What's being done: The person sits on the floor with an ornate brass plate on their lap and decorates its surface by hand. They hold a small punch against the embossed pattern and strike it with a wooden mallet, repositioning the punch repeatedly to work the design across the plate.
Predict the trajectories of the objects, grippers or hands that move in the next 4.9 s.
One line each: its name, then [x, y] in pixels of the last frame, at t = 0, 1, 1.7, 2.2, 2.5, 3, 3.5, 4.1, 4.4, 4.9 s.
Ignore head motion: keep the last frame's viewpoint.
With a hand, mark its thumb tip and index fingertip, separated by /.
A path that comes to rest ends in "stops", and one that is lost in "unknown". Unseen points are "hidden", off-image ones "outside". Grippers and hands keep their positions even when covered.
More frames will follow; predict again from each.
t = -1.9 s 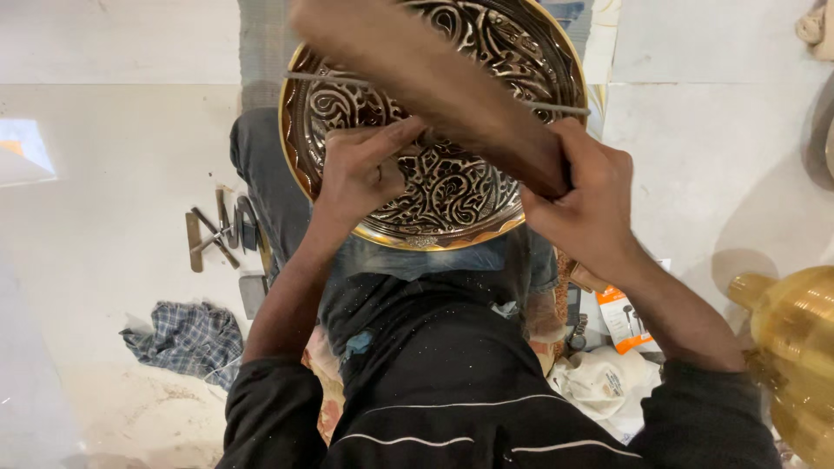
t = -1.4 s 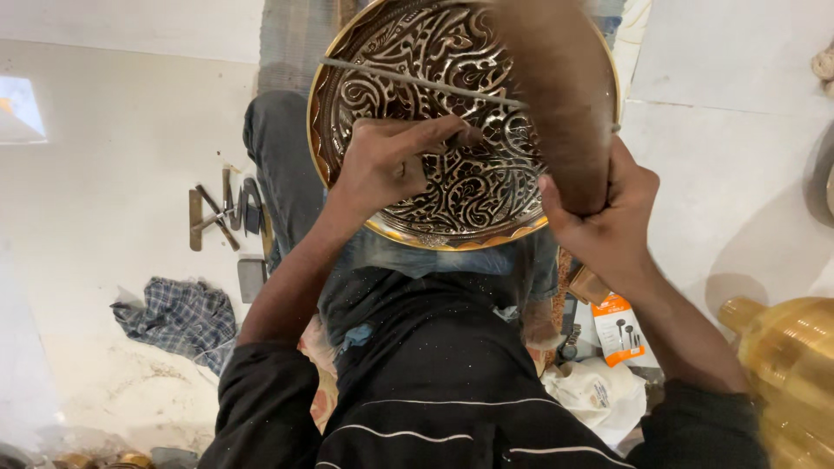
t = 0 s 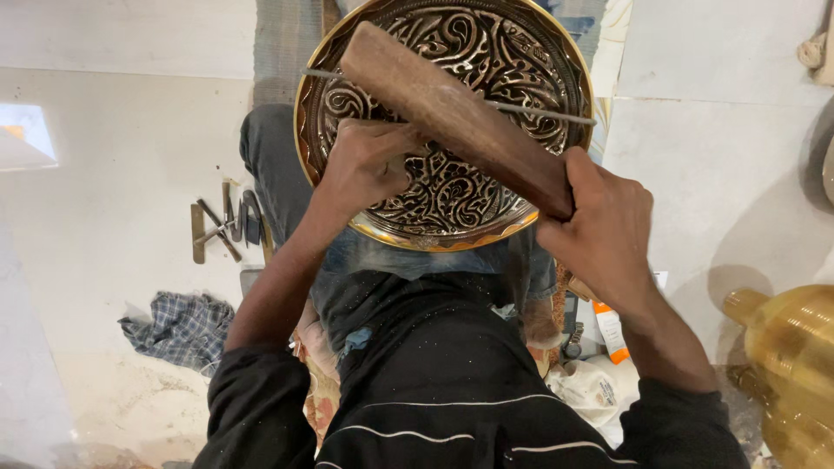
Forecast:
wooden mallet stick: [459, 121] [466, 117] [504, 105] [610, 88] [559, 98] [509, 104] [696, 151] [586, 142] [536, 120] [418, 107]
small dark metal punch: hidden hidden [455, 128] [468, 126] [467, 127] [460, 132] [471, 129] [406, 101] [393, 111] hidden
left hand: [395, 166]/[425, 139] [399, 155]/[438, 120] [405, 152]/[445, 111] [410, 140]/[456, 105] [415, 139]/[459, 109] [417, 143]/[457, 109] [410, 145]/[455, 109] [417, 130]/[402, 84] [392, 120]/[386, 91] [379, 134]/[374, 122]
right hand: [543, 212]/[557, 183] [535, 201]/[554, 182] [537, 193]/[558, 187] [555, 197]/[582, 197] [541, 188]/[559, 189] [540, 192]/[558, 179] [538, 190]/[557, 184] [499, 230]/[518, 222] [494, 215]/[513, 200] [542, 172]/[537, 113]

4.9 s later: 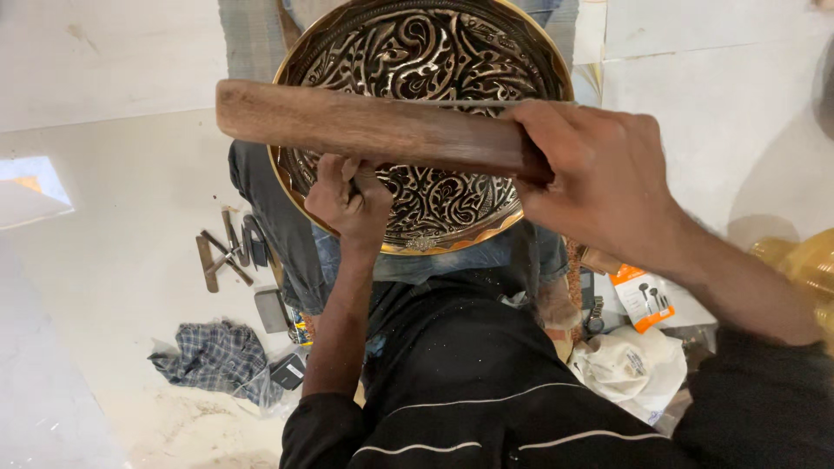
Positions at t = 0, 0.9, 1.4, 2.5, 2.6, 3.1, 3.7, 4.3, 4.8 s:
wooden mallet stick: [387, 132] [312, 118] [377, 144] [315, 146] [326, 140] [300, 133] [295, 109] [334, 135] [349, 126]
left hand: [356, 156]/[348, 146] [357, 158]/[357, 167] [356, 158]/[356, 166] [351, 158]/[342, 132] [356, 163]/[347, 136] [358, 160]/[350, 137] [363, 152]/[356, 133] [357, 154]/[359, 134] [361, 151]/[363, 142]
right hand: [528, 178]/[511, 120] [523, 169]/[516, 113] [515, 177]/[513, 118] [480, 149]/[470, 109] [476, 142]/[470, 109] [471, 143]/[463, 103] [474, 146]/[464, 93] [477, 153]/[469, 104] [489, 151]/[479, 112]

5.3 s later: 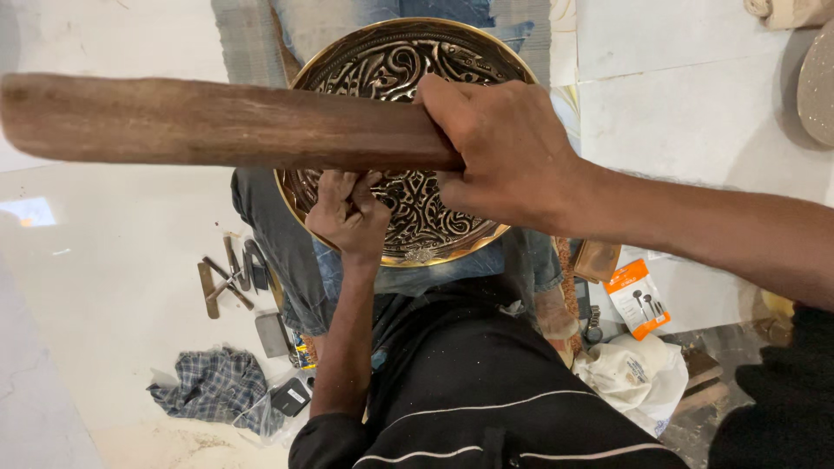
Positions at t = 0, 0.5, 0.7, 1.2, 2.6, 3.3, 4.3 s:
wooden mallet stick: [248, 126] [279, 122] [333, 156] [344, 148] [324, 158] [328, 155] [343, 159]
right hand: [455, 165]/[448, 122] [457, 164]/[448, 118] [463, 159]/[452, 118] [472, 163]/[462, 127] [456, 164]/[447, 128] [463, 165]/[452, 122] [461, 180]/[459, 134]

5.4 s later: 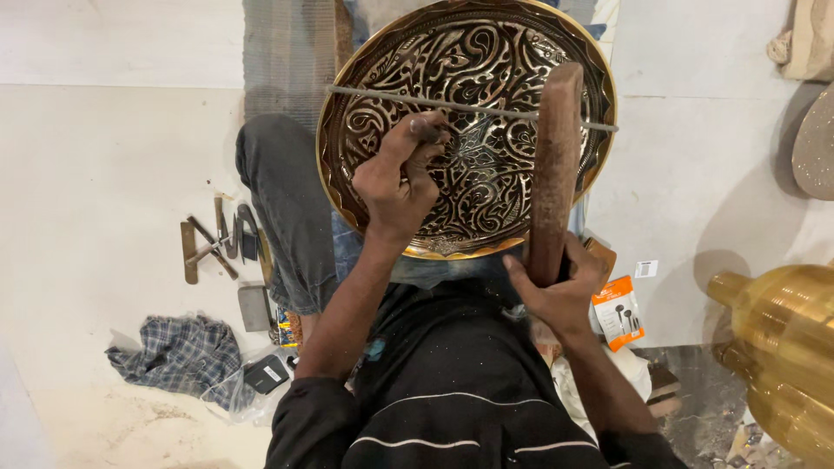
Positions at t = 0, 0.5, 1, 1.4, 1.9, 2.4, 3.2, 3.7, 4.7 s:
wooden mallet stick: [554, 176] [430, 129] [407, 141] [423, 129] [398, 110] [379, 103] [345, 76] [397, 111] [433, 116]
left hand: [422, 134]/[426, 113] [415, 156]/[417, 135] [418, 168]/[415, 151] [407, 157]/[416, 136] [413, 152]/[419, 123] [414, 155]/[422, 129] [419, 153]/[424, 125] stops
right hand: [509, 260]/[535, 250] [539, 220]/[541, 165] [574, 200]/[569, 148] [572, 180]/[575, 131] [557, 168]/[556, 113] [563, 181]/[565, 119] [541, 178]/[563, 117] [556, 189]/[569, 133] [572, 187]/[583, 140]

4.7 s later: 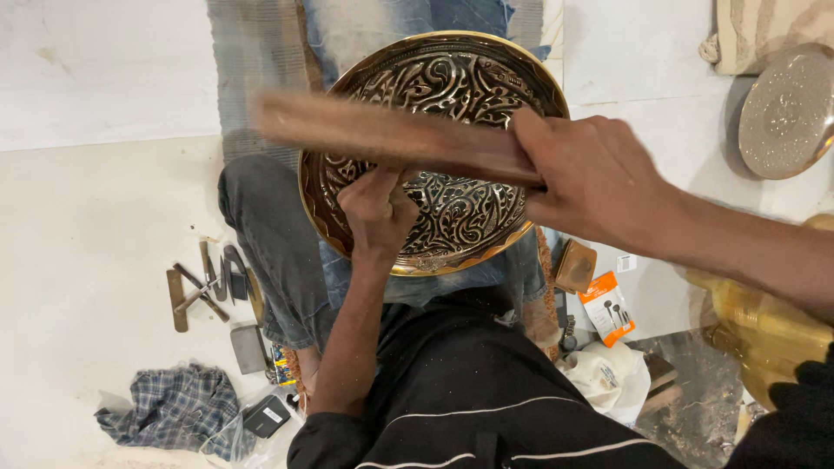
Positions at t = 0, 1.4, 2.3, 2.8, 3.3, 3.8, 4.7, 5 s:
wooden mallet stick: [404, 139] [540, 186] [461, 121] [437, 137] [446, 89] [438, 98] [446, 121] [466, 111]
small dark metal punch: hidden [406, 150] [429, 156] [430, 151] [431, 147] [426, 161] hidden hidden
left hand: [392, 174]/[396, 145] [414, 164]/[414, 139] [402, 160]/[428, 135] [402, 160]/[424, 144] [396, 163]/[423, 132] [400, 161]/[432, 129] [395, 171]/[438, 130] [397, 172]/[441, 131]
right hand: [539, 190]/[542, 146] [482, 272]/[492, 255] [522, 205]/[537, 160] [555, 200]/[553, 152] [540, 185]/[553, 147] [534, 192]/[549, 154] [538, 202]/[542, 157] [536, 202]/[545, 167]

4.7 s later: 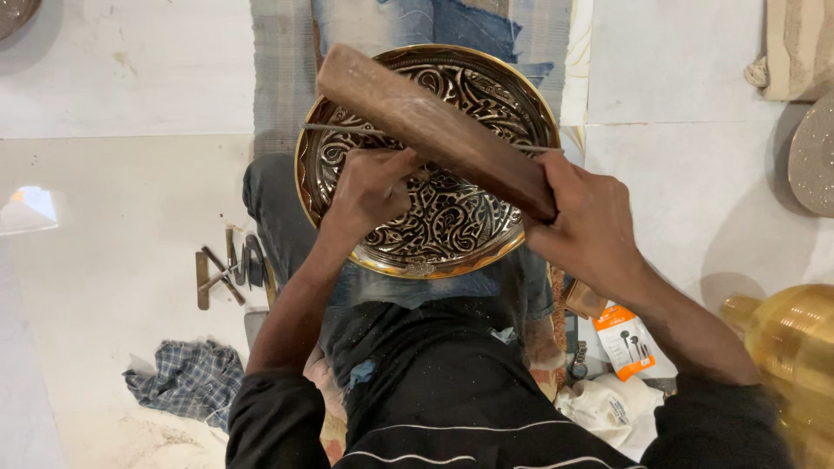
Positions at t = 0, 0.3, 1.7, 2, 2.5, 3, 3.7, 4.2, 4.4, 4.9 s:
wooden mallet stick: [440, 133] [460, 124] [510, 120] [494, 131] [559, 213] [543, 214] [553, 235] [552, 187] [547, 166] [547, 124]
small dark metal punch: hidden hidden [457, 163] [460, 165] [213, 209] [239, 252] [482, 150] [483, 166] [491, 171] [495, 163]
left hand: [394, 178]/[434, 141] [396, 179]/[437, 142] [410, 173]/[455, 147] [411, 167]/[459, 148] [248, 203]/[212, 189] [264, 245]/[232, 237] [461, 167]/[478, 140] [448, 177]/[484, 152] [455, 181]/[490, 161] [451, 184]/[484, 150]
right hand: [528, 218]/[534, 174] [525, 218]/[536, 184] [518, 216]/[543, 196] [522, 224]/[539, 203] [490, 285]/[511, 267] [492, 283]/[506, 265] [506, 297]/[520, 288] [536, 254]/[562, 254] [549, 238]/[573, 227] [594, 207]/[619, 197]

